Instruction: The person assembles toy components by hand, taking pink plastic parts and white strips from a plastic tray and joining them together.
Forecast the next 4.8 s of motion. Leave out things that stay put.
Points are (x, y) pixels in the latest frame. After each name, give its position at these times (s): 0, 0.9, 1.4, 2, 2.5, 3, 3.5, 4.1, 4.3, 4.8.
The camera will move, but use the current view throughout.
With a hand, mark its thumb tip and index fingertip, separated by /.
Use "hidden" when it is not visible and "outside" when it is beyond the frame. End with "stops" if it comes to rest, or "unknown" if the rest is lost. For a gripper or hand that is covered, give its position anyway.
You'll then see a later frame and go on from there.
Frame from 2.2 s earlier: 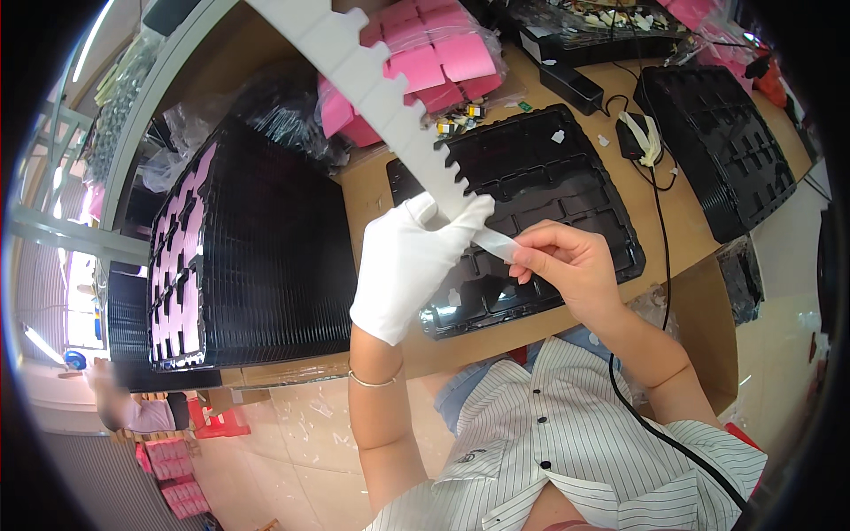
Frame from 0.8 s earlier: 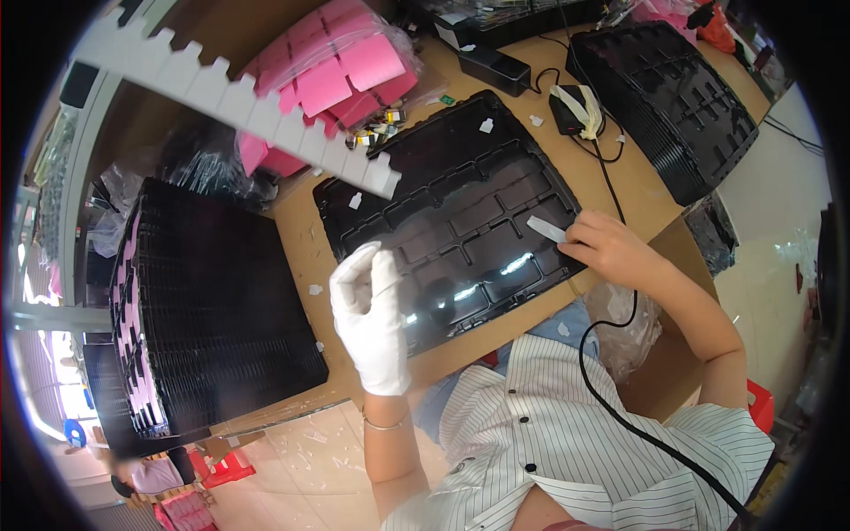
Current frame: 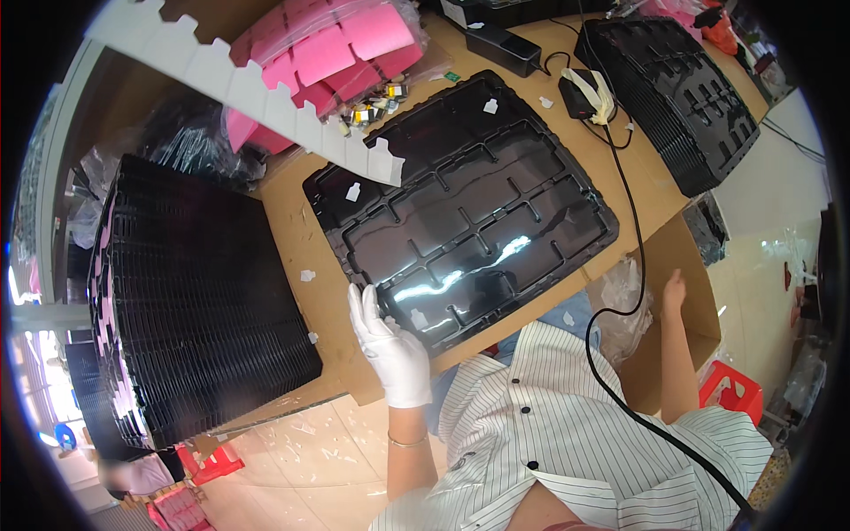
left hand: (386, 326)/(368, 287) (349, 270)/(347, 244) (358, 271)/(356, 245) (362, 272)/(359, 248) (360, 277)/(358, 249) (355, 275)/(363, 252) (357, 276)/(364, 251) (361, 277)/(363, 253) (357, 280)/(363, 256) (352, 282)/(364, 258)
right hand: (668, 262)/(666, 262) (442, 317)/(437, 309) (442, 318)/(442, 305) (366, 181)/(364, 182) (364, 189)/(368, 178) (368, 189)/(380, 181) (371, 188)/(377, 182) (507, 63)/(497, 67) (503, 86)/(499, 85) (495, 105)/(495, 99)

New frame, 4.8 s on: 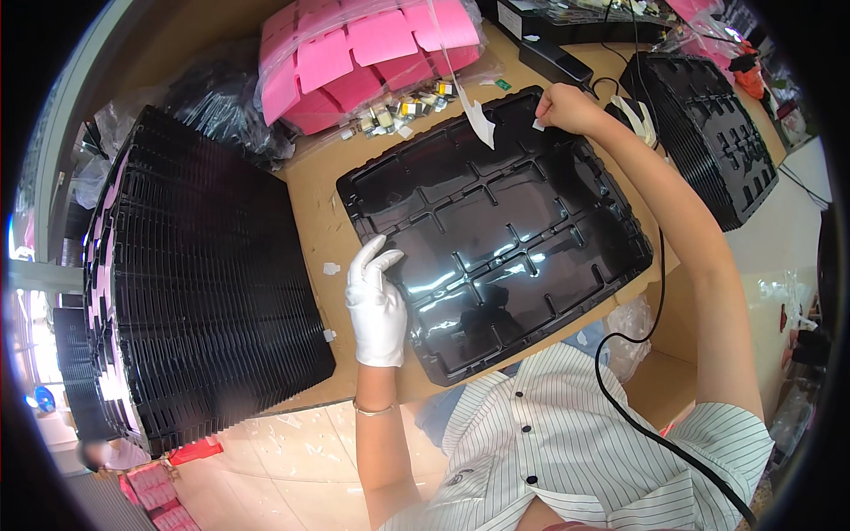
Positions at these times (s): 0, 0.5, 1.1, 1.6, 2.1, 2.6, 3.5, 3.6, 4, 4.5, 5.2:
pink slotted foam sheet: hidden hidden hidden hidden (360, 23) (365, 19) (398, 58) (404, 60) (439, 130) (486, 220) (488, 229)
left hand: (380, 280)/(396, 256) (381, 280)/(398, 256) (387, 278)/(395, 252) (373, 263)/(371, 233) (378, 259)/(378, 235) (386, 202)/(390, 172) (373, 98)/(368, 88) (359, 129)/(359, 117) (354, 228)/(327, 209) (412, 316)/(402, 301) (397, 214)/(384, 195)
right hand: (541, 118)/(541, 113) (540, 116)/(545, 113) (626, 144)/(629, 149) (689, 286)/(696, 288) (454, 50)/(447, 28) (448, 25)/(450, 18) (543, 113)/(539, 108) (550, 117)/(547, 109) (585, 186)/(582, 177) (619, 243)/(616, 237) (538, 142)/(525, 120)

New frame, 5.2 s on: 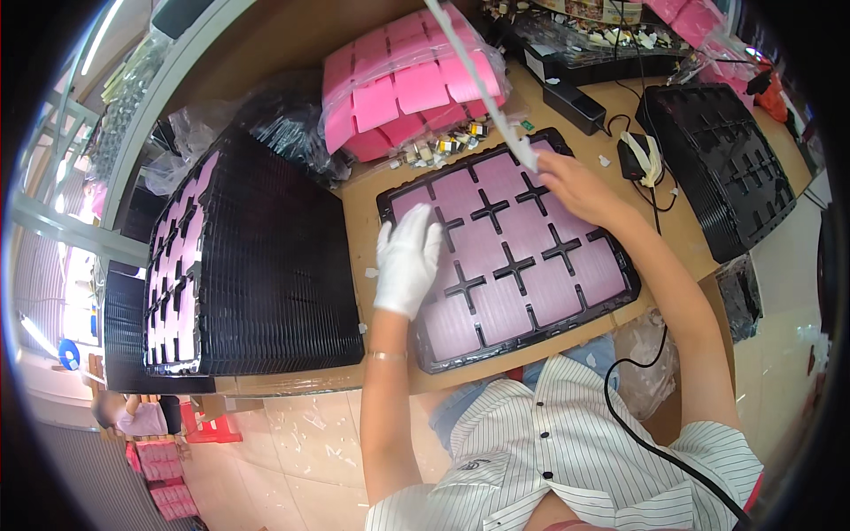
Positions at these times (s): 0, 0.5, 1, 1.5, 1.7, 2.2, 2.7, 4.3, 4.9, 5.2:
black plastic tray: (505, 250) (505, 250) (507, 249) (505, 292) (489, 310) (181, 260) (193, 254) (178, 244) stops
pink slotted foam sheet: (505, 250) (505, 246) (505, 251) (507, 293) (497, 303) (184, 258) (194, 253) (178, 244) stops
short stack of black plastic trays: (722, 163) (722, 163) (722, 163) (722, 163) (722, 163) (722, 163) (722, 163) (729, 169) (729, 160) (735, 233)
left hand: (431, 231)/(422, 215) (442, 294)/(443, 273) (453, 322)/(409, 276) (436, 396)/(395, 393) (420, 412)/(388, 393) (125, 355)/(126, 344) (149, 338)/(144, 321) (695, 174)/(689, 197) (746, 186)/(749, 196) (729, 278)/(731, 266)
right hand: (552, 177)/(543, 157) (584, 235)/(572, 219) (605, 289)/(584, 237) (617, 307)/(626, 244) (638, 294)/(639, 234) (649, 259)/(645, 212) (669, 259)/(663, 222) (746, 262)/(724, 257) (753, 243)/(734, 230) (762, 273)/(754, 253)

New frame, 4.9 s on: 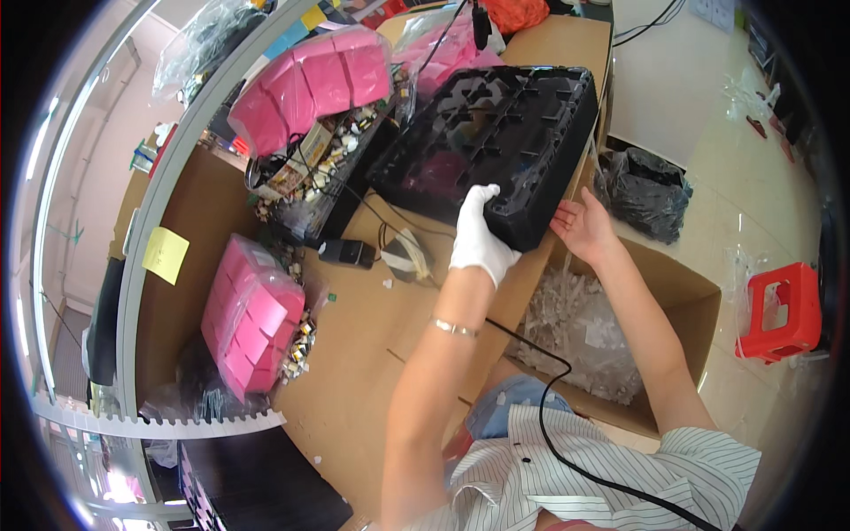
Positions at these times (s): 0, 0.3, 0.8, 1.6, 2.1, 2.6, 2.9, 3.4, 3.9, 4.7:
short stack of black plastic trays: (489, 149) (546, 204) (444, 381) (369, 398) (370, 391) (370, 391) (370, 391) (370, 391) (370, 391) (363, 408)
clear plastic wrap: hidden (484, 160) (484, 160) (484, 160) (468, 145) (509, 147) (604, 217) (602, 321) hidden hidden
left hand: (494, 181)/(514, 176) (522, 304)/(525, 282) (383, 509)/(387, 514) (338, 483)/(341, 485) (300, 507)/(277, 502) (302, 510)/(287, 505) (303, 501)/(291, 495) (364, 486)/(338, 475) (348, 491)/(329, 478) (247, 406)/(252, 398)
right hand: (579, 182)/(550, 194) (614, 190)/(587, 189) (560, 259)/(526, 273) (473, 181)/(472, 177) (410, 109)/(454, 89) (515, 110)/(519, 95) (643, 283)/(636, 270) (623, 331)/(632, 323) (407, 308)/(402, 319) (284, 405)/(285, 401)

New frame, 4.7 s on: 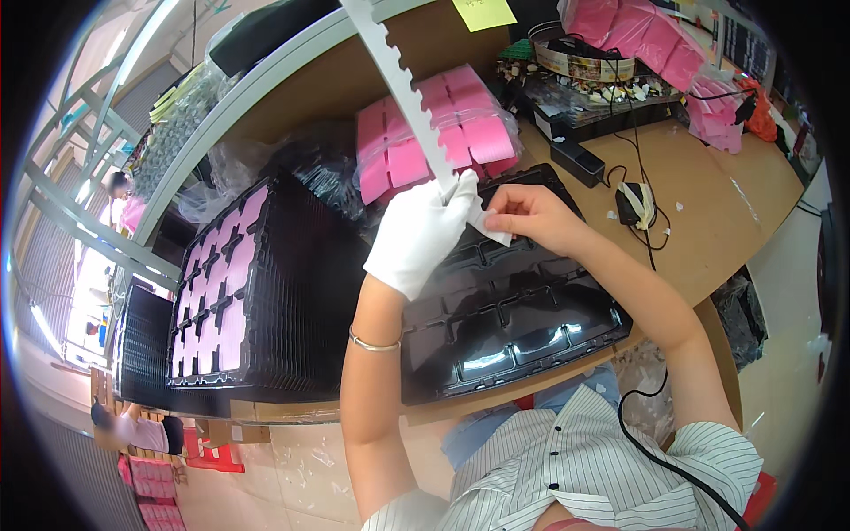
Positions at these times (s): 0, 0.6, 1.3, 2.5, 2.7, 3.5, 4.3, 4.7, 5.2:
long white notched adhesive strip: (412, 106) (352, 164) (279, 196) (273, 190) (264, 198) (309, 197) (291, 226) (321, 212) (327, 193)
left hand: (469, 188)/(459, 189) (427, 245)/(436, 231) (342, 232)/(354, 230) (341, 234)/(354, 232) (333, 235)/(352, 250) (363, 255)/(365, 255) (329, 263)/(345, 270) (362, 273)/(366, 263) (378, 262)/(384, 250)
right hand: (487, 224)/(485, 221) (456, 278)/(480, 269) (409, 252)/(423, 240) (408, 240)/(399, 231) (419, 249)/(406, 240) (392, 271)/(396, 265) (433, 363)/(433, 355) (418, 242)/(413, 252) (421, 293)/(418, 283)

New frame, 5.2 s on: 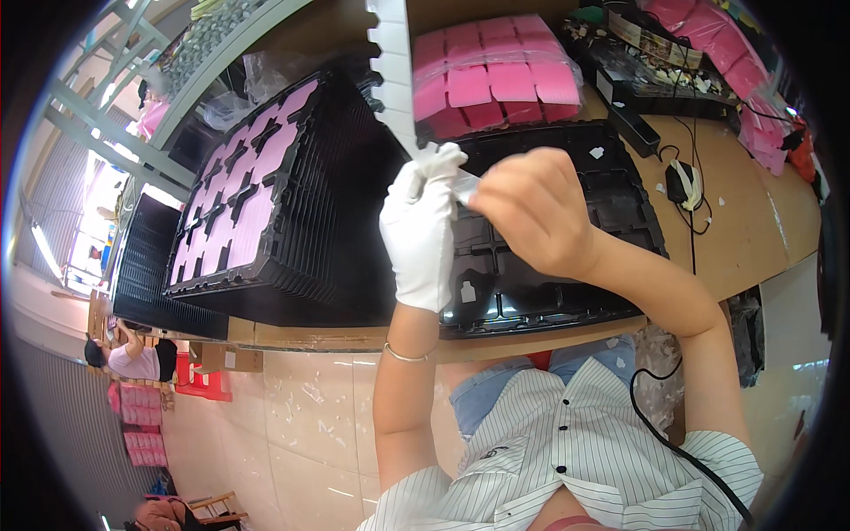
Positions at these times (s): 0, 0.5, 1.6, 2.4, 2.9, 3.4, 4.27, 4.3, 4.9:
long white notched adhesive strip: (393, 86) (364, 85) (416, 97) (408, 94) (548, 76) stops
short white backing paper piece: hidden hidden hidden (452, 167) (723, 264) hidden hidden hidden hidden
left hand: (442, 165)/(450, 154) (430, 161)/(440, 155) (471, 160)/(464, 173) (410, 213)/(403, 207) (446, 285)/(438, 251) (443, 300)/(437, 270) stops
right hand: (488, 204)/(489, 190) (622, 251)/(628, 238) (528, 253)/(509, 229) (471, 165)/(465, 165) (728, 254)/(723, 250) (733, 338)/(735, 335) (632, 267)/(624, 246) (632, 265)/(624, 244) (630, 256)/(637, 253)

